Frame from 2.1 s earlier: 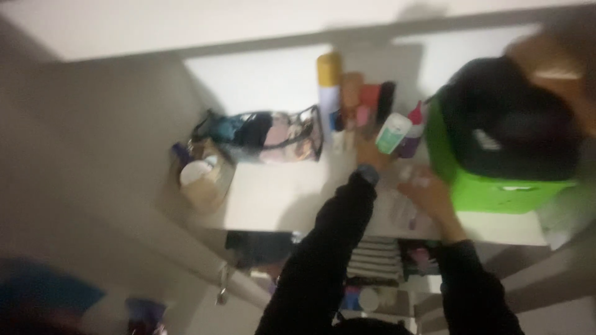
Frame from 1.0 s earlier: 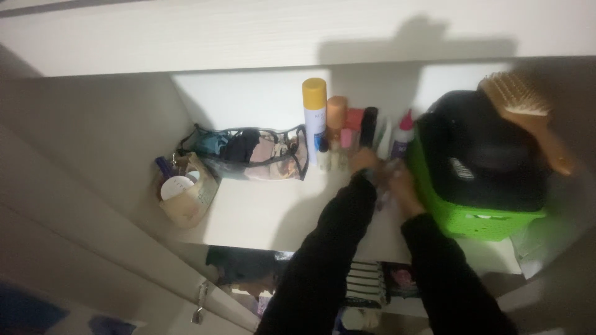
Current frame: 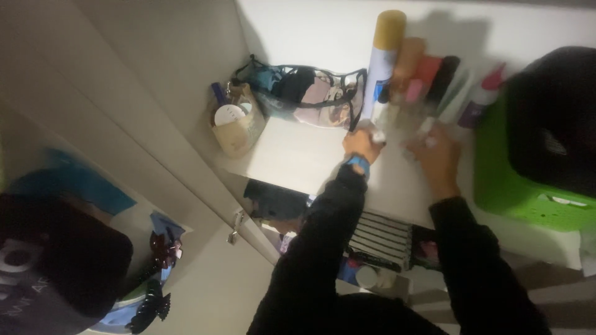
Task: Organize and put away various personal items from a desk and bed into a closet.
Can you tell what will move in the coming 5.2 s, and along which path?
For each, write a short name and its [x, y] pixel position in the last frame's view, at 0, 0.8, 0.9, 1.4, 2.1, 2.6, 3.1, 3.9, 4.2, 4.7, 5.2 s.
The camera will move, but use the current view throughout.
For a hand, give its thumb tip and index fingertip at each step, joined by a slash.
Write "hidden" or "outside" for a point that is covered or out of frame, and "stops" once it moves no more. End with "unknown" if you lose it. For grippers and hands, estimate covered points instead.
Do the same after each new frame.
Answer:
small clear spray bottle: [380, 133] [393, 126] [393, 126] [393, 126] [393, 126] hidden hidden hidden hidden hidden hidden
small pale pink bottle: [428, 143] [436, 133] [431, 133] [423, 123] [423, 123] hidden hidden hidden hidden hidden hidden
left hand: [384, 144]/[374, 136] [376, 138]/[366, 137] [375, 138]/[366, 137] [371, 132]/[358, 137] [372, 156]/[360, 156] [280, 255]/[279, 245] outside outside outside outside outside
right hand: [407, 144]/[426, 138] [415, 137]/[430, 129] [416, 140]/[432, 126] [412, 139]/[422, 132] [397, 144]/[407, 133] [300, 243]/[298, 233] outside outside outside outside outside

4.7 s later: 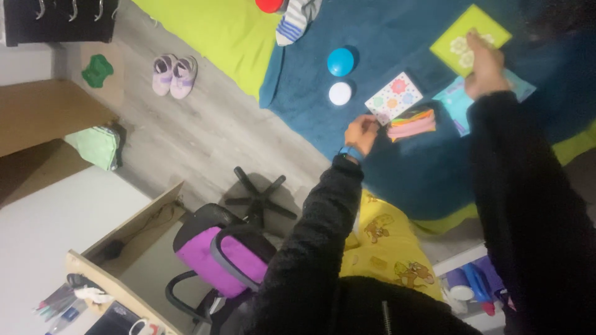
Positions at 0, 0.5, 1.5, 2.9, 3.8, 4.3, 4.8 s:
green-lidded box with white flowers: [469, 40] [417, 50] [303, 44] outside outside outside outside
white jar with red lid: [269, 4] [269, 4] [269, 4] outside outside outside outside
left hand: [375, 123]/[374, 119] [351, 101]/[352, 96] outside outside outside outside outside
right hand: [461, 59]/[478, 37] [417, 54]/[419, 47] [324, 69]/[325, 65] outside outside outside outside

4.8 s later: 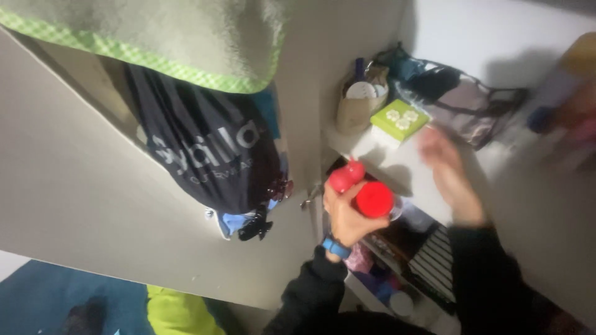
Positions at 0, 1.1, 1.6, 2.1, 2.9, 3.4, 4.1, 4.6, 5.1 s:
red animal figurine: [346, 177] [442, 168] [474, 147] stops
white jar with red lid: [376, 201] [437, 138] stops
left hand: [387, 219]/[368, 184] [438, 199]/[451, 169] [461, 184]/[457, 164] [417, 195]/[421, 179] outside outside outside outside outside
right hand: [429, 149]/[430, 134] [424, 205]/[452, 160] [454, 167]/[482, 143] [441, 186]/[463, 173] outside outside outside/[138, 327] outside outside

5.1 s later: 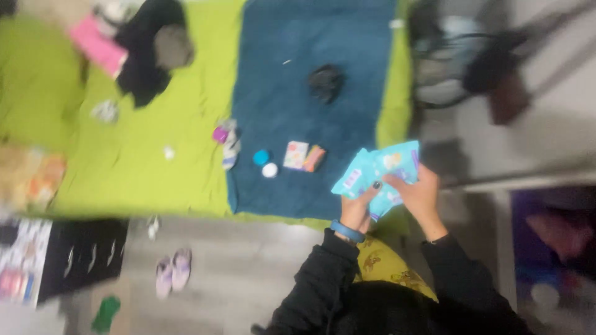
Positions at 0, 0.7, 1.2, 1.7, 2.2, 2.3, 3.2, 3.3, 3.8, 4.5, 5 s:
turquoise wipes packet: [396, 166] outside outside outside hidden hidden hidden hidden hidden hidden hidden
turquoise wipes packet: [361, 181] outside outside outside outside outside outside outside outside hidden hidden
left hand: [377, 185]/[367, 165] outside outside outside outside outside outside outside outside outside [348, 255]/[347, 252]
right hand: [386, 174]/[394, 163] outside outside outside outside outside unknown

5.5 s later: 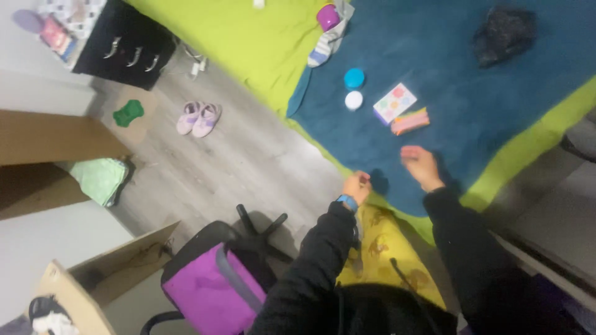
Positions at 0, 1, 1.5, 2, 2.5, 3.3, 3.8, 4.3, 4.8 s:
floral box with purple base: [395, 103] [396, 103] [410, 89] [419, 110] [469, 274] outside outside outside outside
dark blue jar with white lid: [354, 100] [349, 104] [364, 99] [379, 136] [409, 263] outside outside outside outside
round turquoise jar: [354, 79] [354, 79] [351, 82] [361, 116] [408, 230] outside outside outside outside
left hand: [367, 182]/[368, 176] [359, 107]/[344, 96] [368, 109]/[361, 97] [387, 148]/[373, 129] [410, 277]/[412, 249] outside outside outside outside
right hand: [403, 160]/[401, 151] [400, 103]/[403, 103] [415, 89]/[414, 89] [429, 109]/[423, 108] [487, 284]/[477, 263] outside outside outside outside

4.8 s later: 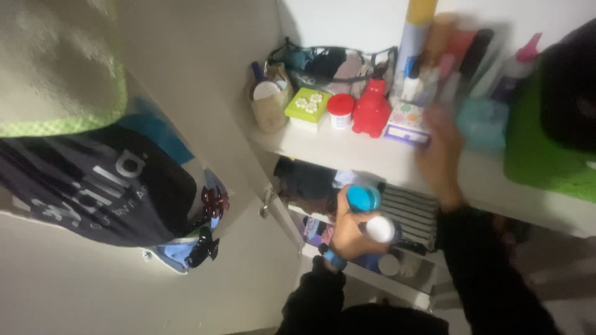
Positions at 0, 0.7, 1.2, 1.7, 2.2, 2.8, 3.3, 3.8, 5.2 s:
floral box with purple base: [410, 123] [410, 123] [410, 123] [410, 122] [405, 129] [407, 135] [483, 149] [490, 148] hidden
dark blue jar with white lid: [380, 230] [403, 175] [401, 181] [407, 154] [409, 170] [381, 164] [422, 169] [421, 145] hidden
round turquoise jar: [362, 198] [451, 157] [463, 132] [444, 103] [432, 109] [456, 109] [456, 109] [456, 109] hidden
left hand: [386, 249]/[385, 223] [407, 190]/[405, 163] [407, 195]/[406, 171] [408, 169]/[412, 149] [413, 183]/[415, 160] [390, 175]/[384, 156] [425, 184]/[422, 162] [433, 161]/[419, 133] outside
right hand: [412, 147]/[420, 123] [433, 170]/[461, 149] [437, 142]/[468, 122] [432, 119]/[445, 96] [426, 121]/[438, 100] [403, 151]/[418, 124] [493, 165]/[490, 142] [443, 177]/[435, 158] outside

